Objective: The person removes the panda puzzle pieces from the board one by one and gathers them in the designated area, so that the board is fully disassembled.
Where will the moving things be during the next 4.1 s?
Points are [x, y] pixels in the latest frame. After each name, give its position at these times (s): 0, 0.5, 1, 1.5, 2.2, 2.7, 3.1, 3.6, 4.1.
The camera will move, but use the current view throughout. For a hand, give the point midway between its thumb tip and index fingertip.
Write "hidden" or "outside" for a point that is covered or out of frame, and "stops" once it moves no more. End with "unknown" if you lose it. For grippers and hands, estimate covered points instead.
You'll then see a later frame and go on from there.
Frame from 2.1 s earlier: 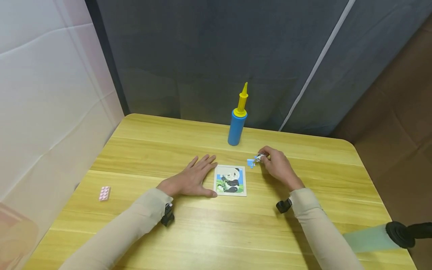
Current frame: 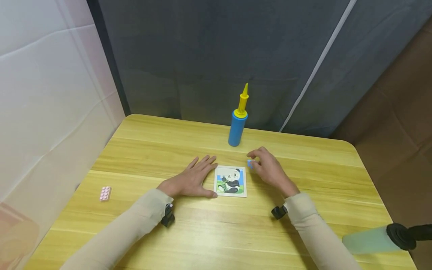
panda ear and sky corner puzzle piece: [240, 173] [240, 173] [239, 172] [239, 172] [239, 172] [239, 172] [244, 169] [268, 157] [276, 165]
right hand: [239, 159] [230, 171] [228, 172] [227, 173] [227, 176] [226, 173] [234, 165] [256, 156] [265, 162]

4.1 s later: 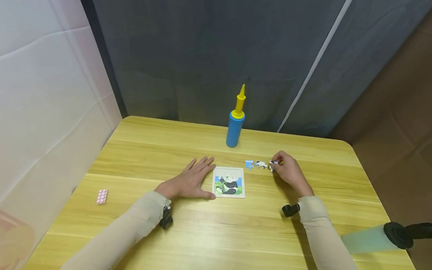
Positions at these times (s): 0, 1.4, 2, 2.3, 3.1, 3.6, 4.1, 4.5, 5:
bamboo and sky puzzle piece: [219, 181] [219, 181] [219, 181] [219, 181] [219, 180] [220, 181] [220, 181] [229, 177] [249, 173]
right hand: [263, 162] [241, 160] [217, 174] [213, 180] [213, 181] [213, 181] [210, 181] [221, 177] [242, 172]

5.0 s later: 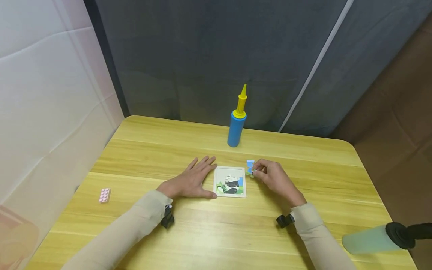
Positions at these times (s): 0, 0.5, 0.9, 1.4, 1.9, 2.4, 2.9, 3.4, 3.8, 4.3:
panda chin and chest puzzle piece: [230, 181] [230, 181] [230, 181] [230, 181] [230, 181] [230, 179] [231, 179] [231, 179] [231, 179] [254, 170]
right hand: [243, 172] [244, 174] [243, 170] [223, 179] [220, 180] [220, 180] [220, 181] [219, 178] [222, 175] [243, 167]

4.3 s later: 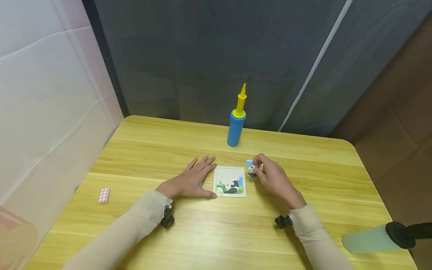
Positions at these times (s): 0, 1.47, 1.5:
panda chin and chest puzzle piece: [254, 170] [265, 177] [264, 177]
right hand: [243, 167] [253, 165] [252, 165]

